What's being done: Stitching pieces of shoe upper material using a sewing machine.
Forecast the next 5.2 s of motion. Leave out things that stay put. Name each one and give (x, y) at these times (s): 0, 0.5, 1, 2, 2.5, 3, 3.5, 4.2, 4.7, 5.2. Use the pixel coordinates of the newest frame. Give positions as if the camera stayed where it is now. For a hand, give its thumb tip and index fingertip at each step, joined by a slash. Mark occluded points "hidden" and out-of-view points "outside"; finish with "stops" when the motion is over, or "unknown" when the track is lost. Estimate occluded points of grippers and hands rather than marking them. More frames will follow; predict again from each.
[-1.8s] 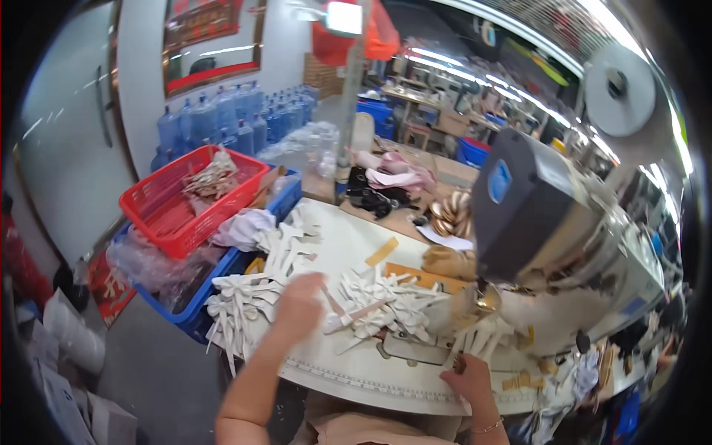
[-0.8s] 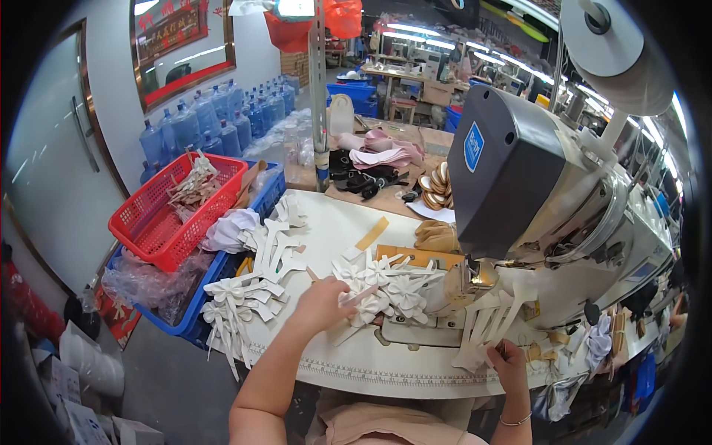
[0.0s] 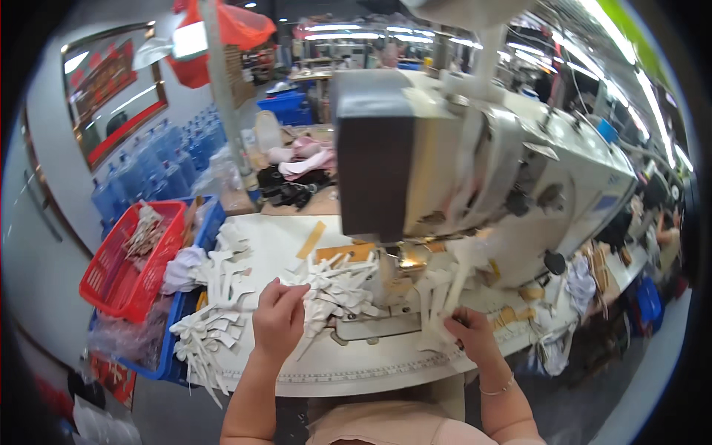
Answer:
dark thread snips: (461, 327) (456, 331) (448, 338) (437, 333) (443, 320) (458, 268) hidden hidden hidden hidden
white T-shaped shoe strap: (456, 287) (445, 298) (442, 302) (432, 295) (425, 295) (407, 260) (396, 261) stops
white flower shoe piece with thin straps: (291, 306) (399, 335) (385, 357) (382, 358) (381, 352) (374, 301) (371, 288) (367, 287) (364, 287) (371, 290)
left hand: (300, 304)/(308, 289) (394, 343)/(406, 332) (401, 345)/(396, 340) (403, 338)/(399, 341) (402, 326)/(395, 329) (392, 277)/(387, 280) (385, 260)/(386, 255) (391, 258)/(390, 250) (391, 256)/(389, 246) (385, 263)/(386, 259)
right hand: (446, 320)/(447, 325) (438, 330)/(430, 327) (428, 336)/(429, 341) (416, 336)/(411, 329) (421, 322)/(419, 321) (441, 258)/(441, 251) (409, 261)/(409, 257) (409, 276)/(408, 257) (410, 270)/(408, 256) (411, 265)/(409, 255)

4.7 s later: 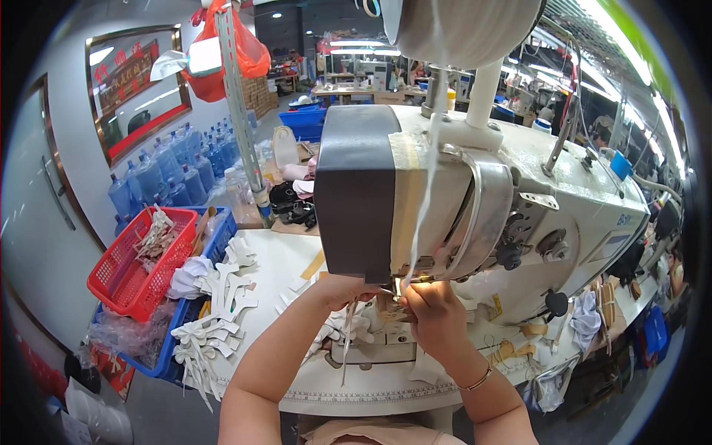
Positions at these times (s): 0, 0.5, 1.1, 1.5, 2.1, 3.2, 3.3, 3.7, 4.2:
white flower shoe piece with thin straps: (354, 319) (360, 321) (392, 329) (380, 313) (363, 325) (376, 314) (372, 319) (375, 317) (371, 322)
left hand: (389, 288)/(389, 278) (382, 295)/(385, 290) (385, 318)/(397, 311) (373, 283)/(374, 273) (384, 291)/(383, 275) (382, 301)/(383, 292) (382, 302)/(382, 292) (385, 297)/(385, 290) (371, 290)/(378, 279)
right hand: (406, 303)/(405, 289) (409, 298)/(407, 288) (410, 283)/(409, 270) (420, 296)/(424, 290) (417, 316)/(412, 298) (421, 327)/(415, 309) (418, 328)/(410, 310) (427, 316)/(412, 301) (427, 294)/(419, 281)

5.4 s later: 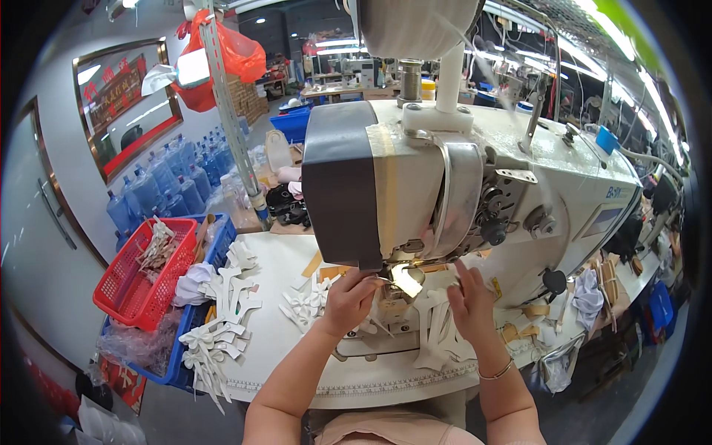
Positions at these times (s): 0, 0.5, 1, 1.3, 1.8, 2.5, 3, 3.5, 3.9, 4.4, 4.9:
dark thread snips: hidden (389, 345) (367, 364) (359, 363) (380, 353) (480, 346) (432, 349) (454, 345) (432, 357) (423, 360) (432, 343)
white T-shaped shoe strap: (403, 278) (395, 302) (349, 343) (346, 345) (329, 343) (244, 306) stops
white flower shoe piece with thin straps: (374, 313) (366, 357) (319, 407) (323, 412) (276, 408) (210, 341) (204, 345) stops
white T-shaped shoe strap: hidden hidden hidden hidden hidden (452, 320) (452, 320) (449, 317) (428, 318) (423, 324) (419, 304)
white flower shoe piece with thin straps: hidden hidden hidden hidden hidden (321, 336) (318, 344) (316, 380) (359, 389) (357, 390) (368, 370)
left hand: (372, 284)/(380, 282) (363, 354)/(369, 350) (338, 366)/(347, 357) (340, 371)/(349, 362) (289, 362)/(292, 353) (244, 326)/(239, 314) (313, 348)/(305, 331) (338, 370)/(337, 366) (396, 363)/(392, 358) (392, 363)/(385, 360) (391, 347)/(387, 347)
right hand: (446, 288)/(452, 264) (392, 353)/(396, 339) (376, 375)/(373, 363) (363, 371)/(362, 357) (376, 362)/(377, 351) (464, 343)/(469, 340) (419, 362)/(435, 350) (438, 344)/(437, 348) (415, 351)/(414, 360) (406, 358)/(407, 365) (410, 340)/(408, 337)

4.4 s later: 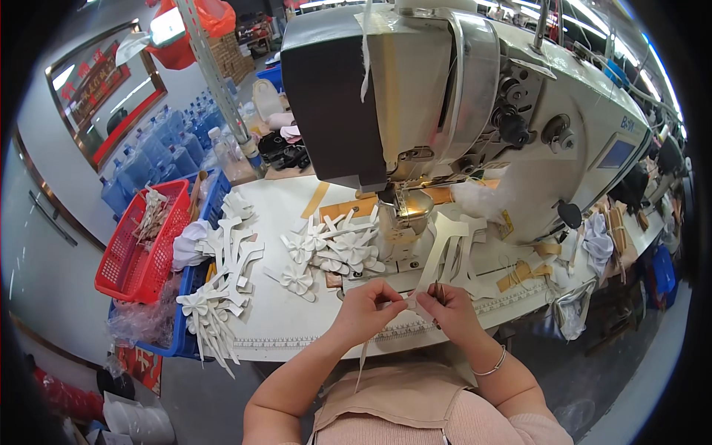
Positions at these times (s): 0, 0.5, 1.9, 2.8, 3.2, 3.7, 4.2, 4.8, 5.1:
dark thread snips: (436, 299) (444, 280) hidden hidden hidden hidden hidden hidden hidden
white T-shaped shoe strap: (434, 258) (428, 235) (399, 205) (405, 210) stops
white flower shoe piece with thin straps: (368, 337) (378, 314) (360, 260) (406, 255) (404, 246) (377, 251) (371, 247) (379, 250) (381, 248)
left hand: (403, 304)/(395, 301) (401, 286)/(396, 287) (390, 205)/(387, 206) (393, 240)/(405, 233) (378, 224)/(383, 212) (386, 235)/(380, 219) (368, 204)/(368, 193) (389, 228)/(388, 220) (390, 223)/(387, 217)
right hand: (418, 298)/(419, 306) (421, 277)/(418, 274) (410, 223)/(409, 204) (415, 211)/(414, 204) (418, 211)/(419, 207) (433, 217)/(420, 203) (430, 216)/(418, 202) (428, 241)/(415, 221) (433, 230)/(414, 216)

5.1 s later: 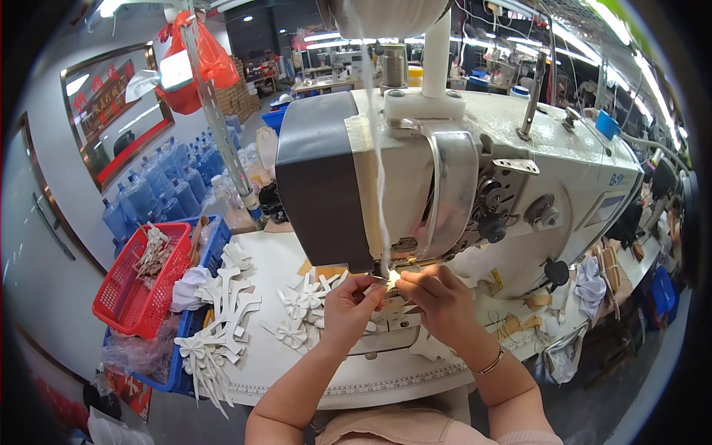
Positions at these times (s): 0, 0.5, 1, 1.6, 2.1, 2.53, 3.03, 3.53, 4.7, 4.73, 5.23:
dark thread snips: hidden hidden hidden hidden (395, 336) (380, 348) (354, 358) (359, 354) (362, 357) (362, 357) (412, 341)
white T-shaped shoe strap: (393, 279) (388, 286) (393, 275) (401, 276) (393, 295) (390, 303) (371, 335) (370, 340) (345, 348) (345, 348) (219, 287)
white flower shoe piece with thin straps: (372, 311) (363, 314) (370, 306) (369, 305) (365, 348) (353, 363) (323, 416) (332, 419) (335, 417) (335, 416) (205, 373)
left hand: (381, 287)/(378, 282) (370, 285)/(369, 276) (369, 284)/(376, 282) (372, 284)/(377, 282) (360, 343)/(368, 338) (353, 357)/(358, 357) (334, 368)/(339, 362) (336, 371)/(342, 362) (340, 371)/(345, 360) (341, 372)/(346, 360) (207, 324)/(209, 314)
right hand: (422, 295)/(403, 284) (422, 283)/(408, 274) (413, 296)/(403, 284) (427, 288)/(433, 268) (403, 344)/(402, 330) (385, 357)/(385, 347) (364, 369)/(361, 356) (361, 363)/(356, 354) (366, 361)/(362, 349) (365, 362)/(360, 349) (408, 345)/(407, 335)

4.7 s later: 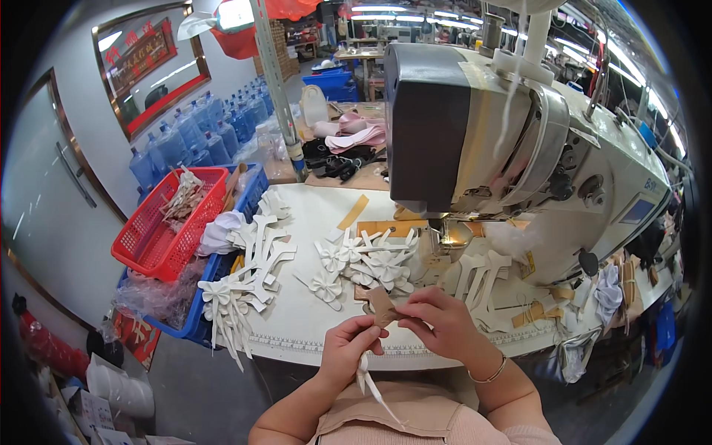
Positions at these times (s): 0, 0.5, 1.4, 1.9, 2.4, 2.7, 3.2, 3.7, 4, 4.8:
dark thread snips: (403, 315) (447, 307) (460, 306) (479, 305) (486, 312) (480, 311) (480, 324) (463, 328) (461, 330) (481, 261)
white T-shaped shoe strap: (385, 305) (256, 231) (267, 242) stops
white flower shoe piece with thin straps: (366, 376) (230, 320) (226, 289) stops
white T-shaped shoe strap: hidden hidden (458, 284) (468, 286) (479, 279) (478, 281) (475, 283) (462, 281) (461, 281) (445, 245)
white flower shoe piece with thin straps: hidden (337, 258) (337, 258) (354, 320) (410, 337) (422, 346) (396, 348) (391, 349) (390, 349) (400, 283)
left hand: (375, 330)/(381, 319) (239, 269)/(243, 257) (335, 287)/(326, 276) (337, 332)/(353, 308) (387, 313)/(368, 284) (425, 364)/(438, 360) (428, 326)/(425, 324) (425, 324)/(420, 319) (424, 324)/(417, 321) (427, 246)/(427, 248)
right hand: (404, 321)/(402, 306) (442, 311)/(444, 300) (446, 320)/(463, 305) (462, 315)/(477, 291) (477, 320)/(485, 318) (471, 323)/(482, 313) (467, 312)/(462, 319) (447, 319)/(442, 327) (444, 322)/(441, 331) (464, 244)/(466, 242)

